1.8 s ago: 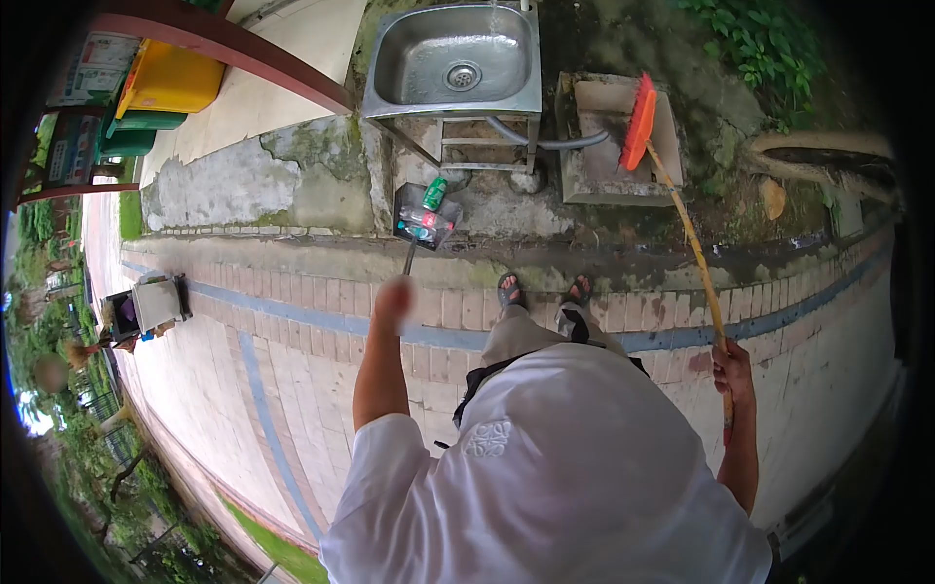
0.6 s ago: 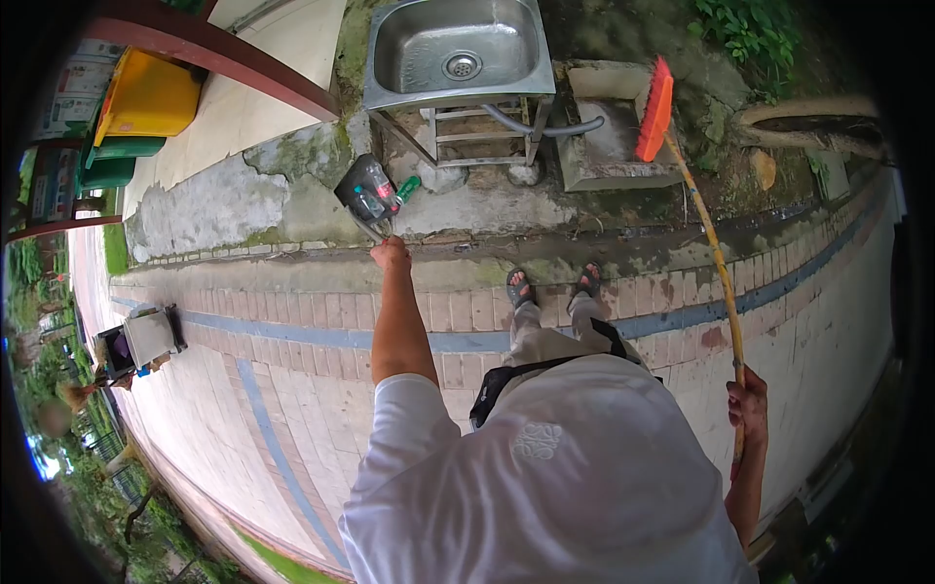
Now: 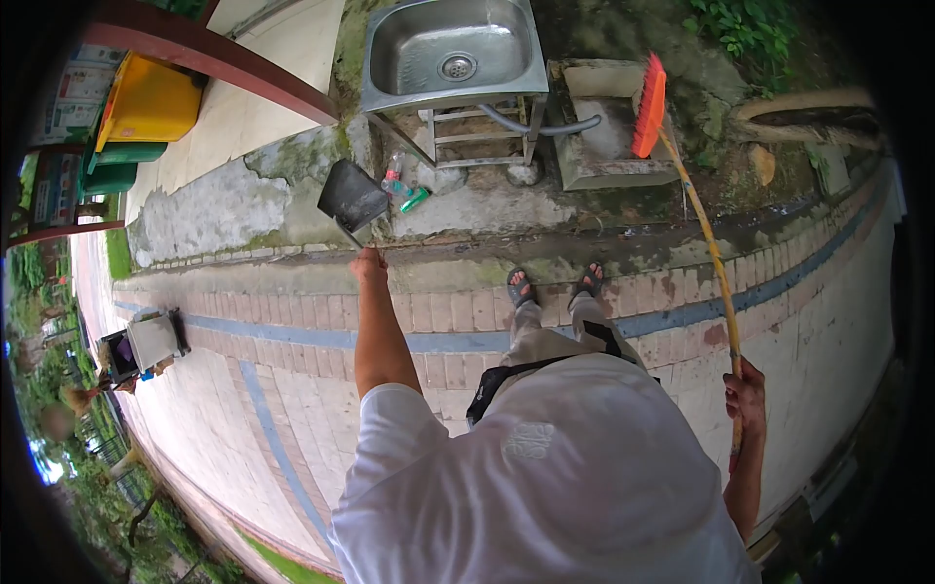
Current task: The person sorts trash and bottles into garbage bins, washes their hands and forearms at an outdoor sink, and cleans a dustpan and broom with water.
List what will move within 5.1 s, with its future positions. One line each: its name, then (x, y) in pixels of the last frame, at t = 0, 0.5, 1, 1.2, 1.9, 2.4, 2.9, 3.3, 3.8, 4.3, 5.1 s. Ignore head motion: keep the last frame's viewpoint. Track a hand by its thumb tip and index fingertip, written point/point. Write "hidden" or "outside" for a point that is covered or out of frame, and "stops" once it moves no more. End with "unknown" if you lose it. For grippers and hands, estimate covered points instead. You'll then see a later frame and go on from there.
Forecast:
orange broom with yellow handle: (710, 241) (764, 248) (787, 258) (792, 255) (775, 212) (762, 217) (756, 200) (743, 174) (728, 160) (699, 174) (727, 157)
dark long-handled dustpan with red grip: (352, 197) (473, 203) (723, 173) (742, 122) (692, 84) (670, 107) (663, 106) (654, 94) (651, 86) (669, 102) (659, 92)
left hand: (372, 246)/(371, 250) (419, 342)/(418, 337) (584, 315)/(584, 304) (645, 210)/(634, 196) (609, 119)/(615, 108) (598, 120)/(601, 112) (606, 87)/(606, 88) (600, 81)/(599, 83) (624, 81)/(621, 83) (628, 75)/(626, 79) (626, 84)/(626, 87)
right hand: (731, 379)/(733, 372) (763, 364)/(764, 351) (780, 367)/(780, 347) (786, 368)/(784, 347) (783, 350)/(783, 336) (780, 348)/(782, 342) (782, 324)/(784, 324) (778, 290)/(777, 287) (757, 243)/(752, 246) (722, 252)/(716, 246) (766, 241)/(765, 233)

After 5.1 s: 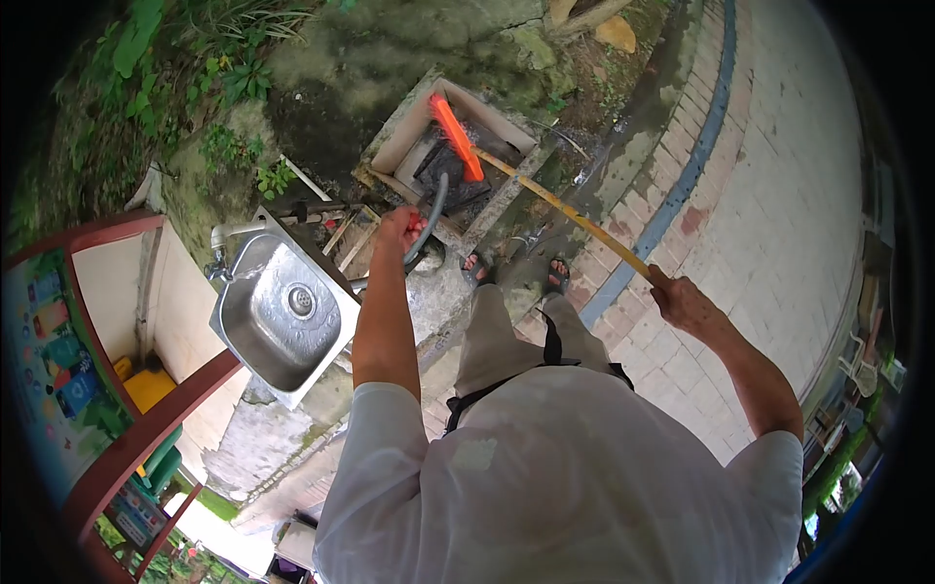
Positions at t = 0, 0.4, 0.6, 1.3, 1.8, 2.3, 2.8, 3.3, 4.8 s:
orange broom with yellow handle: (565, 210) (560, 222) (561, 204) (628, 239) (618, 233) (611, 241) (606, 236) (558, 235) (561, 231)
dark long-handled dustpan with red grip: (450, 172) (476, 160) (459, 171) (474, 173) (469, 161) (458, 166) (461, 159) (444, 163) (468, 162)
left hand: (415, 209)/(418, 213) (440, 227)/(440, 227) (444, 226)/(443, 226) (406, 224)/(404, 228) (393, 226)/(398, 232) (412, 235)/(413, 242) (437, 277)/(434, 278) (461, 264)/(457, 263) (454, 243)/(453, 244)
right hand: (658, 292)/(655, 273) (647, 306)/(644, 291) (679, 324)/(678, 306) (712, 364)/(712, 353) (711, 383)/(710, 363) (703, 379)/(701, 358) (698, 374)/(695, 354) (650, 336)/(642, 316) (655, 352)/(648, 324)

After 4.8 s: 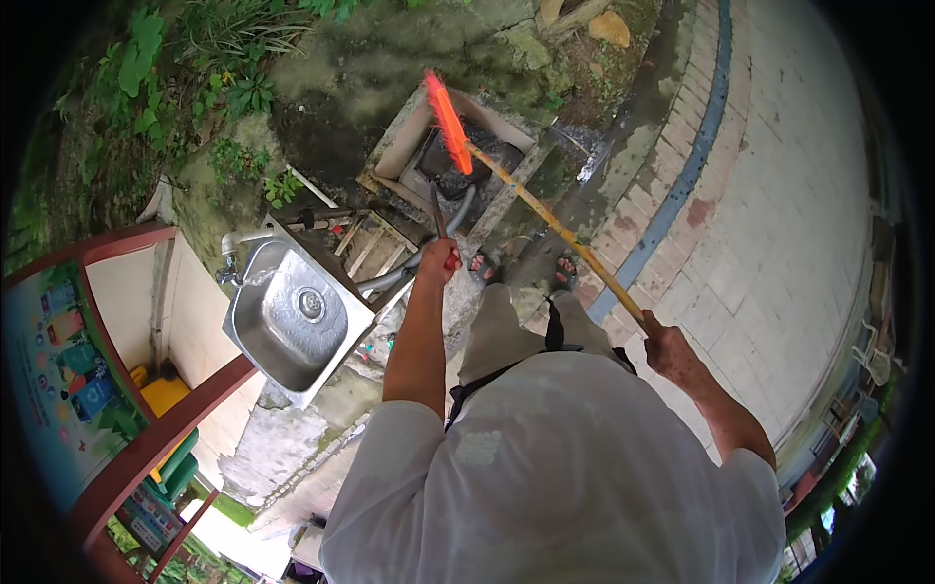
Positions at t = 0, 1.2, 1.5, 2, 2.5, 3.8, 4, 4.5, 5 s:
orange broom with yellow handle: (555, 225) (541, 237) (569, 214) (560, 225) (554, 218) (553, 194) (560, 181) (579, 205) (557, 176)
dark long-handled dustpan with red grip: (465, 164) (456, 168) (441, 164) (472, 167) (455, 155) (436, 149) stops
left hand: (454, 242)/(453, 243) (448, 230)/(447, 232) (433, 227)/(431, 229) (408, 195)/(419, 203) (433, 195)/(432, 200) (440, 368)/(427, 368) (386, 327)/(409, 314) (394, 346)/(422, 313) (461, 499)/(470, 498)
right hand: (654, 342)/(646, 314) (637, 325)/(625, 302) (663, 301)/(653, 272) (643, 312)/(645, 312) (605, 262)/(611, 276) (642, 253)/(646, 259) (652, 230)/(655, 224) (588, 331)/(578, 311) (656, 358)/(663, 358)

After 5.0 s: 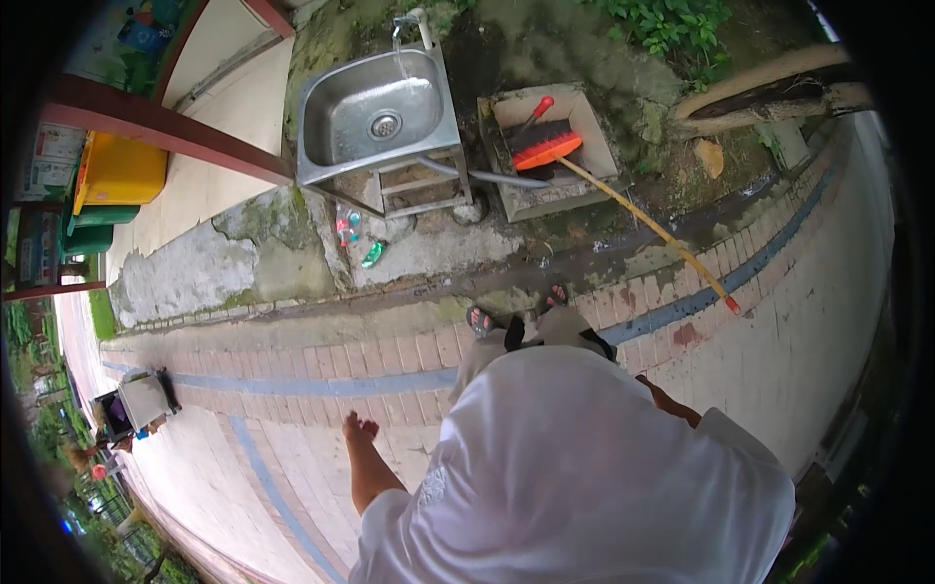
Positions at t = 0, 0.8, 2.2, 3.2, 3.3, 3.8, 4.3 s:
left hand: (349, 408)/(356, 416) (281, 151)/(314, 148) (427, 101)/(419, 98) (405, 71)/(410, 77) (407, 68)/(412, 71) (419, 86)/(420, 84) (378, 59)/(366, 65)
right hand: (622, 384)/(627, 388) (420, 35)/(402, 47) (321, 54)/(315, 57) (374, 57)/(386, 61) (357, 48)/(380, 55) (399, 63)/(396, 71) (385, 50)/(372, 53)

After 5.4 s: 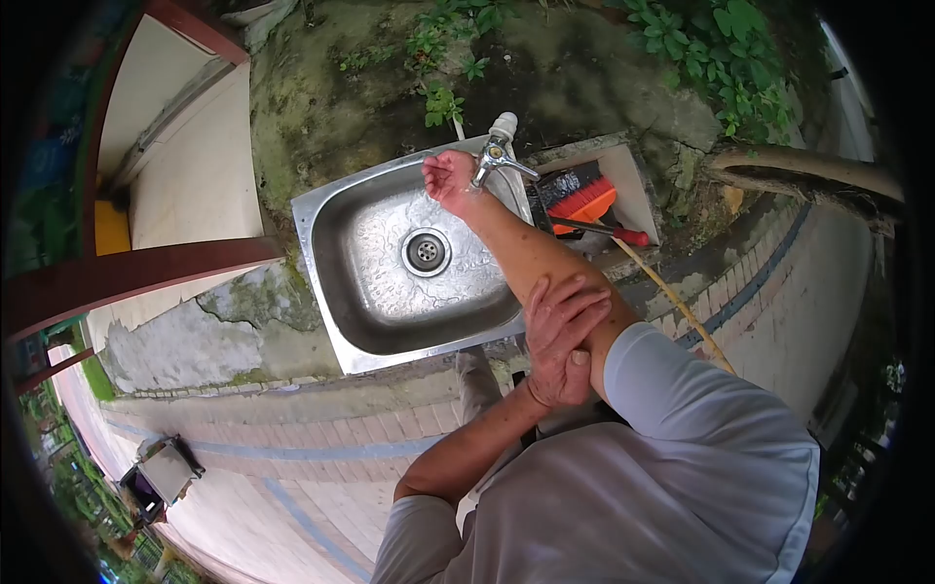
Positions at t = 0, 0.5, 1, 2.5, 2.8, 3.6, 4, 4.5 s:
left hand: (582, 333)/(596, 291) (617, 288)/(634, 270) (447, 189)/(440, 174) (437, 185)/(452, 181) (458, 183)/(465, 183) (478, 224)/(478, 215) (501, 209)/(494, 197) (513, 217)/(519, 219)
right hand: (437, 158)/(426, 164) (471, 240)/(466, 227) (474, 165)/(454, 168) (465, 190)/(451, 188) (429, 360)/(400, 351) (427, 247)/(436, 247) (463, 169)/(451, 173) (460, 229)/(460, 222)

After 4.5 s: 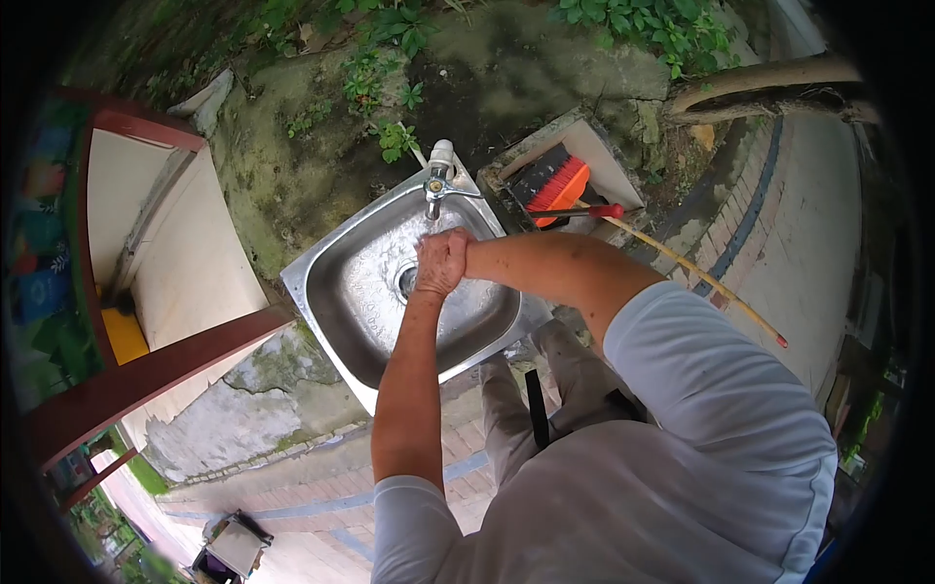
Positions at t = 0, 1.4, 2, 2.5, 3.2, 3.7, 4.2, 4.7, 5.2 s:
left hand: (474, 237)/(483, 235) (380, 234)/(417, 203) (536, 318)/(542, 277) (419, 229)/(426, 220) (412, 223)/(417, 213) (420, 234)/(427, 229) (430, 228)/(436, 225) (450, 248)/(445, 233) (458, 244)/(443, 239)
right hand: (439, 256)/(438, 249) (384, 184)/(370, 188) (383, 201)/(380, 207) (417, 256)/(408, 241) (412, 249)/(402, 240) (422, 318)/(405, 302) (407, 295)/(404, 290) (420, 225)/(425, 228) (405, 228)/(403, 225)

